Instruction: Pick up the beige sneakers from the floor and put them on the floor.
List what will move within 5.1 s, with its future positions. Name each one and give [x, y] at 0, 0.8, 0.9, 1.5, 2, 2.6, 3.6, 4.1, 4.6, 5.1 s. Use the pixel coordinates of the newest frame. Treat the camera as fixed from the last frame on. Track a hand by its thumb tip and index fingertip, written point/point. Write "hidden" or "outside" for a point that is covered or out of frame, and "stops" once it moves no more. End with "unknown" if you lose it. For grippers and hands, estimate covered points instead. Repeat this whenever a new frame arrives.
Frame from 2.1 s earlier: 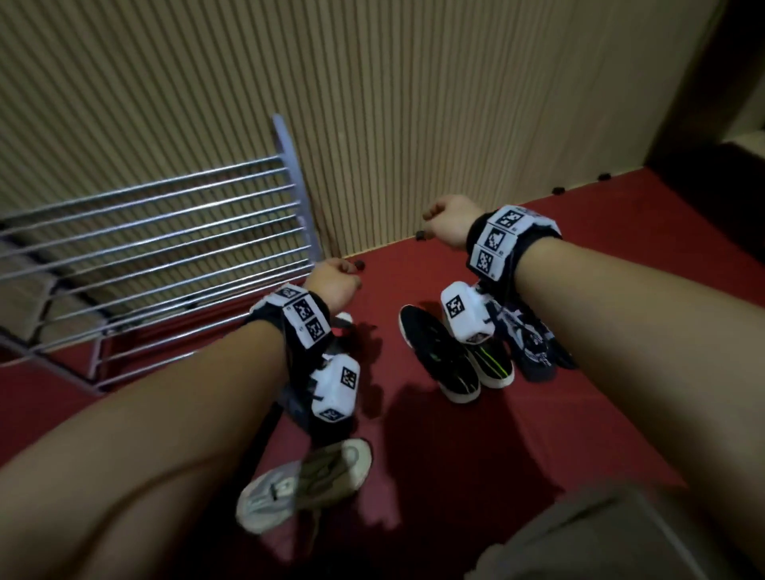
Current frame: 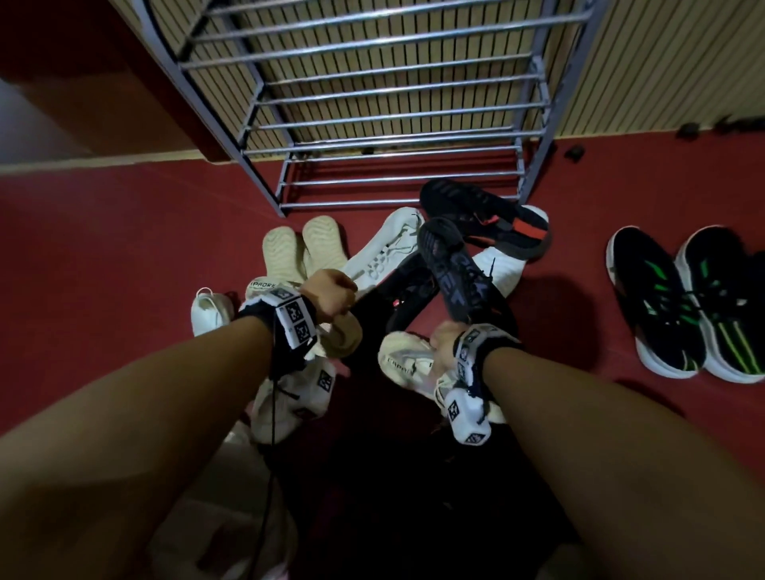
beige sneaker: [418, 368] [413, 332] [412, 336] [407, 329] [433, 280] [713, 211] outside outside outside outside
beige sneaker: [325, 328] [313, 322] [314, 324] [311, 336] [341, 301] [590, 225] outside outside outside outside
left hand: [352, 296]/[362, 291] [308, 321]/[310, 288] [311, 328]/[314, 289] [302, 328]/[314, 299] [331, 309]/[309, 301] [575, 205]/[552, 218] outside outside outside outside
right hand: [430, 375]/[434, 349] [388, 309]/[405, 301] [387, 310]/[403, 302] [389, 311]/[408, 303] [421, 272]/[435, 276] outside outside outside outside outside

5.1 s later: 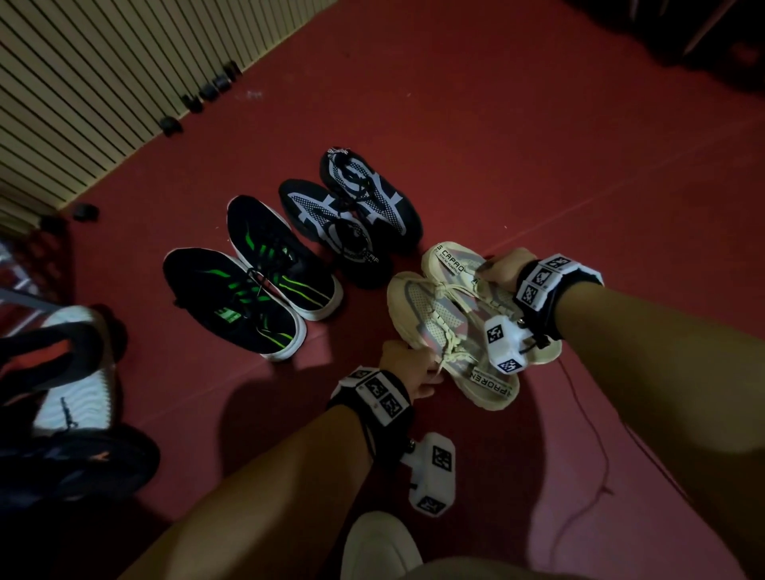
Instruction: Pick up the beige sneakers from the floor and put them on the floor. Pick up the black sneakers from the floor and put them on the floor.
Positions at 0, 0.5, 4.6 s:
beige sneaker: [452, 341] [442, 300] [442, 300]
left hand: [434, 353]/[431, 353] [358, 299]/[359, 306] outside
right hand: [481, 278]/[492, 284] [418, 218]/[428, 219] outside

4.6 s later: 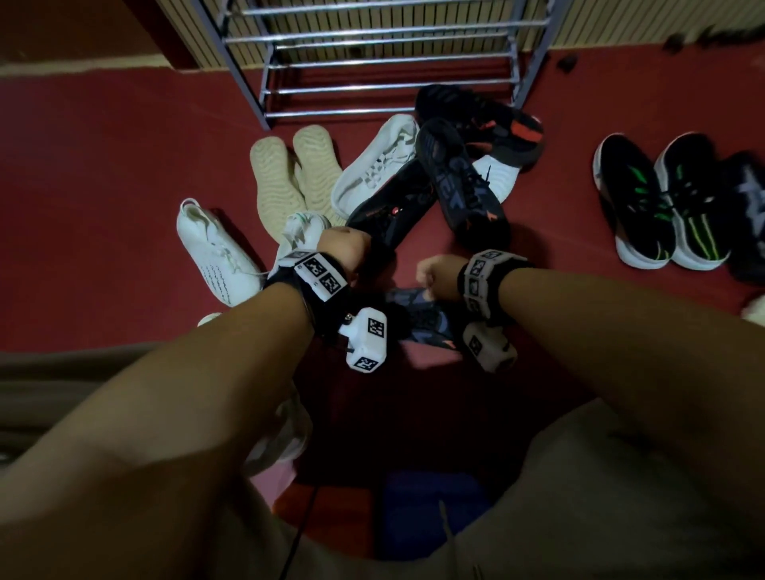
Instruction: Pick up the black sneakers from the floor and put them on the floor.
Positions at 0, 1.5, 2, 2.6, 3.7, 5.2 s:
black sneaker with gray pattern and orange marks: [424, 318] [493, 192] [498, 189] [507, 164] outside [719, 339]
black sneaker with gray pattern and orange marks: [461, 185] hidden hidden [470, 186] [725, 73] [682, 333]
left hand: [370, 241]/[373, 240] [463, 180]/[470, 158] [460, 164]/[467, 150] [439, 179]/[437, 176] [692, 95]/[654, 118] [679, 368]/[659, 361]
right hand: [428, 294]/[427, 287] [517, 201]/[511, 189] [515, 203]/[507, 191] [530, 171]/[525, 157] outside outside/[745, 344]

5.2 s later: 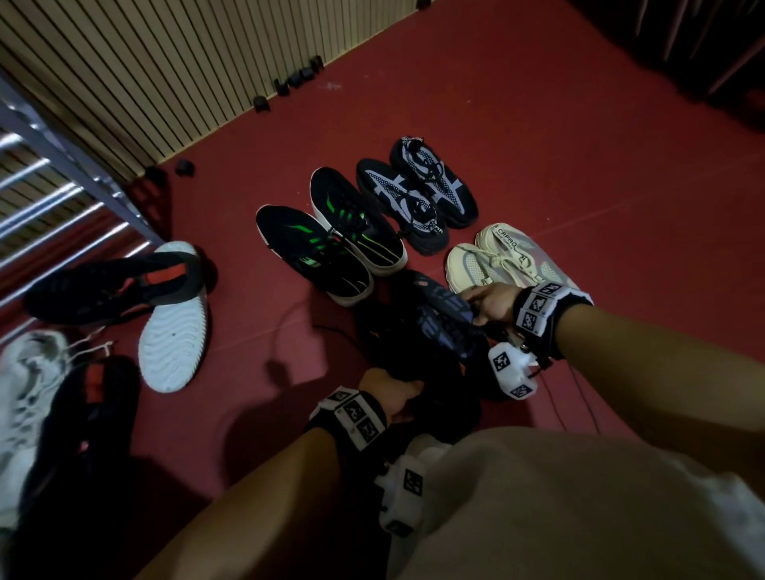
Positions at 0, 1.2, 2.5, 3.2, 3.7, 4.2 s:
left hand: [428, 382]/[419, 379] [398, 362]/[401, 365] outside [5, 367]/[24, 376] [7, 399]/[7, 404] [3, 414]/[8, 410]
right hand: [481, 326]/[461, 308] [455, 319]/[455, 308] [39, 244]/[61, 244] [162, 309]/[162, 321] [136, 289]/[136, 265] [143, 289]/[138, 261]

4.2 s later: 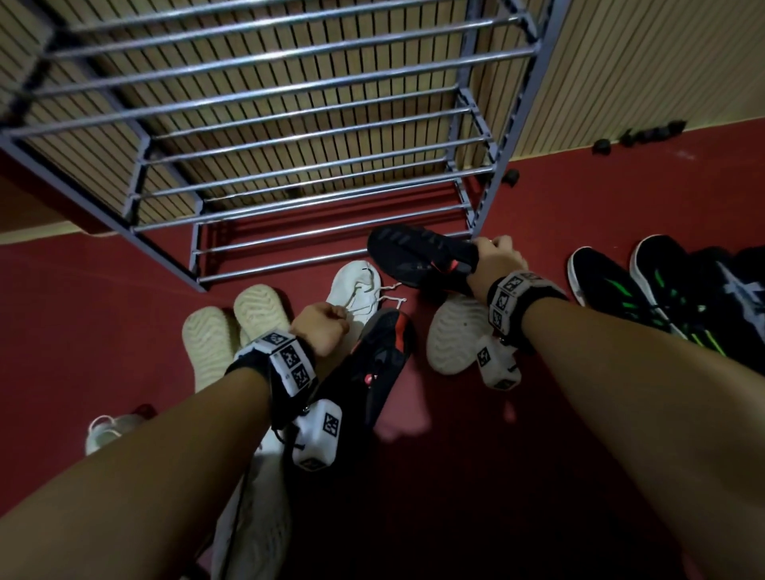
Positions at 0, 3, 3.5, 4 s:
black sneaker with red heel stripe: [426, 259] hidden hidden [602, 501]
black sneaker with red heel stripe: [367, 377] [543, 501] [542, 500] [555, 509]
left hand: [345, 322]/[349, 321] outside/[530, 557] [535, 558]/[521, 548] [506, 509]/[498, 493]

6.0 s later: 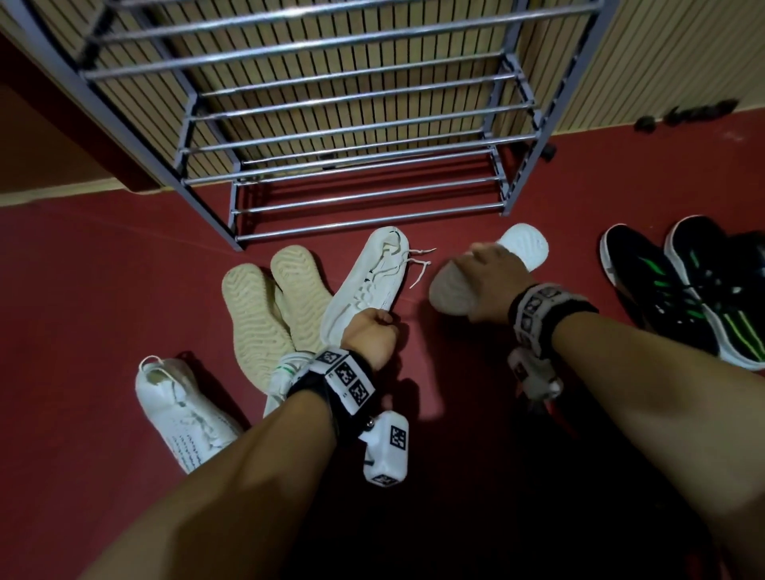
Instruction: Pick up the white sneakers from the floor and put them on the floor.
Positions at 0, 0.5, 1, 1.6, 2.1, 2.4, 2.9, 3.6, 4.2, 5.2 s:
white sneaker: [488, 270] [489, 261] [481, 272] [452, 280] [457, 304] [449, 304] [477, 286] [601, 298] [596, 297] [589, 310]
white sneaker: [366, 285] [366, 285] [366, 285] [366, 285] [367, 290] [366, 290] [415, 285] [527, 297] [538, 305] [512, 285]
left hand: [392, 323]/[396, 318] [448, 327]/[453, 297] [466, 333]/[462, 318] [448, 298]/[439, 322] [335, 322]/[327, 307] [325, 321]/[320, 310] [395, 333]/[401, 337] [522, 358]/[523, 347] [539, 366]/[533, 358] [326, 335]/[324, 335]
right hand: [467, 321]/[454, 259] [543, 207]/[497, 225] [523, 210]/[475, 226] [469, 320]/[456, 307] [474, 339]/[467, 328] [465, 337]/[460, 327] [492, 318]/[483, 305] [619, 330]/[613, 312] [620, 329]/[618, 317] [397, 290]/[403, 264]

